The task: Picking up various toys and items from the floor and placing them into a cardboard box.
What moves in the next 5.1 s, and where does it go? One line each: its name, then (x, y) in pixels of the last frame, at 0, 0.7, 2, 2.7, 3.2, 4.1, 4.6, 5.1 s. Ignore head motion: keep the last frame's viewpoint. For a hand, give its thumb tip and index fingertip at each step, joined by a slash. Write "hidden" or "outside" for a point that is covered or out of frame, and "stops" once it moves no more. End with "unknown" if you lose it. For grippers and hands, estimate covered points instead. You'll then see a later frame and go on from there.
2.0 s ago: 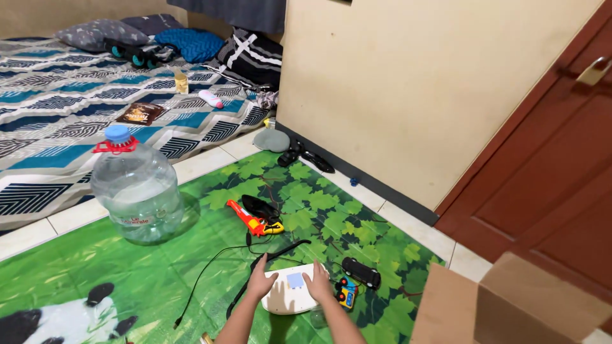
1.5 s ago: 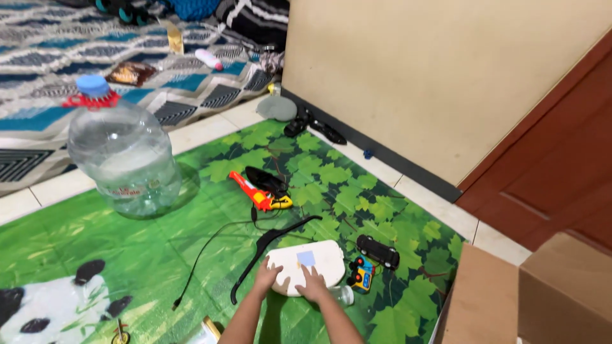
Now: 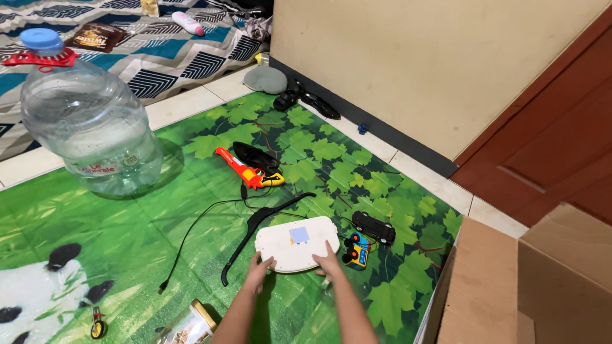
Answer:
white oval plastic case: (297, 244) (313, 241) outside outside outside stops
left hand: (273, 257)/(260, 251) (285, 255)/(284, 248) outside/(488, 328) outside/(460, 329) (454, 298)/(457, 279) (315, 282)/(313, 261) (321, 297)/(322, 278) (317, 300)/(319, 288)
right hand: (311, 256)/(326, 241) (326, 254)/(339, 238) outside/(540, 343) outside (462, 297)/(468, 280) (332, 288)/(337, 276) (316, 299)/(320, 277) (316, 302)/(320, 280)

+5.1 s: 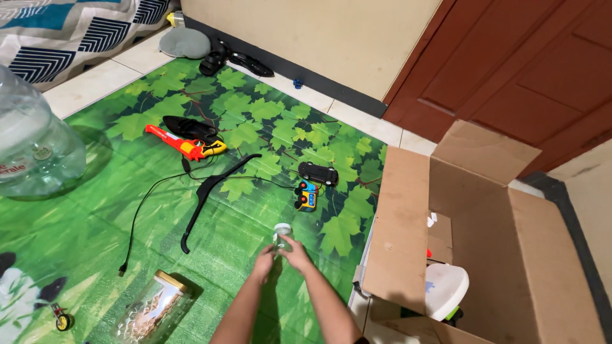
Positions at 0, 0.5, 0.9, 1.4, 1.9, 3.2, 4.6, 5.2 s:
small clear jar with white lid: (281, 238) (307, 193) (411, 166) (453, 237) (458, 265) hidden hidden hidden
clear snack jar with gold lid: (156, 308) (156, 308) (156, 308) (156, 308) (156, 308) (156, 308) (181, 289) (232, 196)
left hand: (277, 249)/(278, 239) (292, 208)/(294, 198) (374, 184)/(375, 176) (416, 255)/(421, 244) (430, 276)/(436, 264) (269, 216)/(267, 195) (191, 295)/(163, 285) (228, 212)/(204, 192)
right hand: (277, 251)/(278, 232) (295, 210)/(300, 194) (379, 181)/(390, 171) (420, 245)/(425, 237) (416, 267)/(433, 260) (291, 213)/(293, 191) (209, 274)/(211, 258) (250, 197)/(253, 181)

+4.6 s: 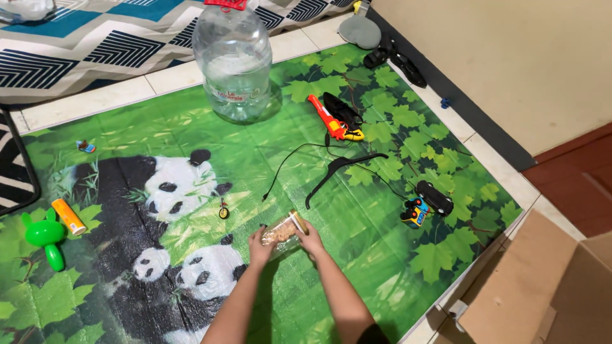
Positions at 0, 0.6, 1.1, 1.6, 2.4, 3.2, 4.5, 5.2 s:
clear snack jar with gold lid: (284, 233) (351, 188) (506, 204) (539, 284) (491, 305) (510, 305) (549, 332) (549, 332)
left hand: (279, 239)/(264, 220) (336, 194)/(326, 170) (461, 203)/(472, 178) (497, 271)/(517, 258) (489, 316)/(467, 280) (490, 304)/(507, 283) (542, 200)/(539, 169) (487, 174)/(484, 147)
right hand: (294, 230)/(298, 218) (356, 190)/(363, 178) (508, 201)/(510, 199) (553, 279)/(548, 291) (480, 309)/(496, 306) (480, 313)/(494, 300) (554, 205)/(547, 194) (526, 185)/(516, 178)

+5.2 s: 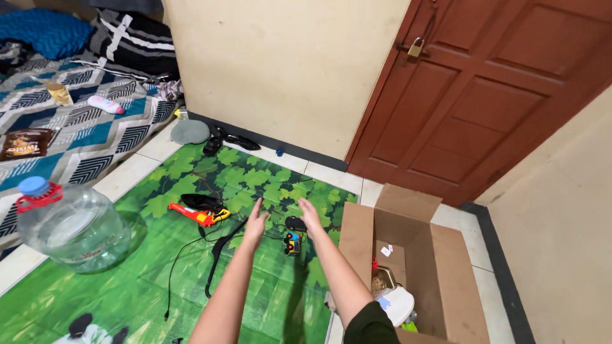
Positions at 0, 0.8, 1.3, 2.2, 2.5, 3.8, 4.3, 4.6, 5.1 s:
blue and yellow toy truck: (293, 244) (293, 244) (279, 242) (267, 234) (266, 216) (390, 213) (420, 232) (410, 248) (391, 254)
black USB cable: (200, 235) (200, 235) (200, 235) (194, 248) (204, 244) (296, 224) (334, 242) (339, 251) (325, 266)
left hand: (269, 211)/(260, 194) (268, 241)/(260, 230) (269, 256)/(263, 246) (262, 259)/(256, 253) (260, 250)/(257, 249) (328, 202)/(330, 197) (390, 226)/(391, 224) (381, 240)/(380, 240) (368, 253)/(369, 243)
right hand: (301, 201)/(299, 197) (289, 234)/(289, 230) (281, 257)/(288, 246) (271, 259)/(269, 240) (267, 237)/(269, 217) (382, 214)/(394, 201) (405, 239)/(414, 233) (395, 254)/(407, 250) (376, 258)/(394, 256)

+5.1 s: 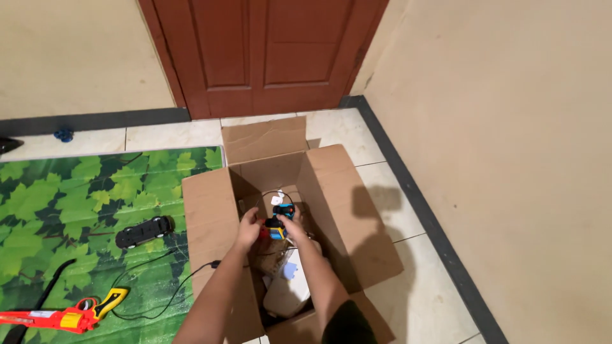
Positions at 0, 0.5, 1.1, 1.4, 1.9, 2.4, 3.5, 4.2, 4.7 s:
blue and yellow toy truck: (280, 221) (268, 212) stops
black USB cable: (214, 265) (196, 281) (227, 227) (216, 223) (228, 184) (248, 195) (286, 202) (283, 224) (283, 224)
left hand: (263, 218)/(259, 205) (253, 210)/(255, 195) (230, 232)/(231, 224) (207, 221)/(207, 218) (212, 207)/(217, 210) (247, 195)/(250, 197) (268, 203)/(267, 203) (256, 211)/(250, 187) (189, 231)/(175, 211)
right hand: (277, 215)/(296, 201) (265, 208)/(266, 207) (258, 182)/(252, 183) (235, 196)/(232, 183) (262, 173)/(261, 178) (252, 191)/(247, 186) (289, 195)/(292, 195) (278, 202)/(280, 190) (221, 210)/(221, 200)

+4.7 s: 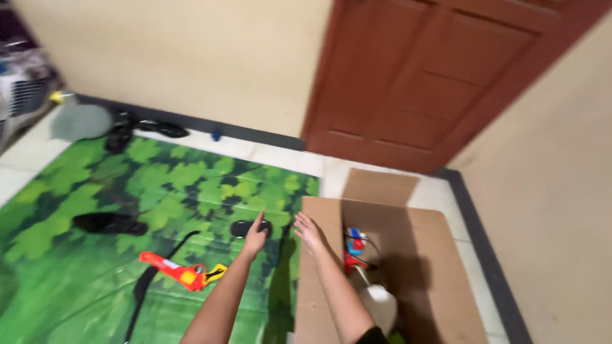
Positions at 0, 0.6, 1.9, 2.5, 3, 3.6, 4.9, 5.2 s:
black toy car: (249, 228) (249, 228) (248, 233) (152, 291) (145, 304) (163, 297) (472, 299) (456, 295)
red and yellow toy gun: (184, 273) (184, 273) (184, 273) (184, 273) (161, 288) (181, 302) (439, 306) (432, 307)
black clothes hanger: (146, 279) (146, 279) (146, 279) (128, 303) (135, 303) (154, 296) (440, 274) (431, 270)
left hand: (268, 228)/(263, 206) (250, 256)/(241, 236) (239, 264)/(228, 245) (179, 307)/(155, 301) (180, 300)/(179, 307) (195, 283)/(204, 281) (378, 265)/(380, 259) (369, 270)/(368, 266)
right hand: (297, 220)/(298, 211) (269, 246)/(273, 235) (269, 257)/(278, 237) (195, 299)/(206, 278) (193, 305)/(206, 273) (200, 290)/(210, 275) (385, 271)/(395, 261) (374, 277)/(382, 270)

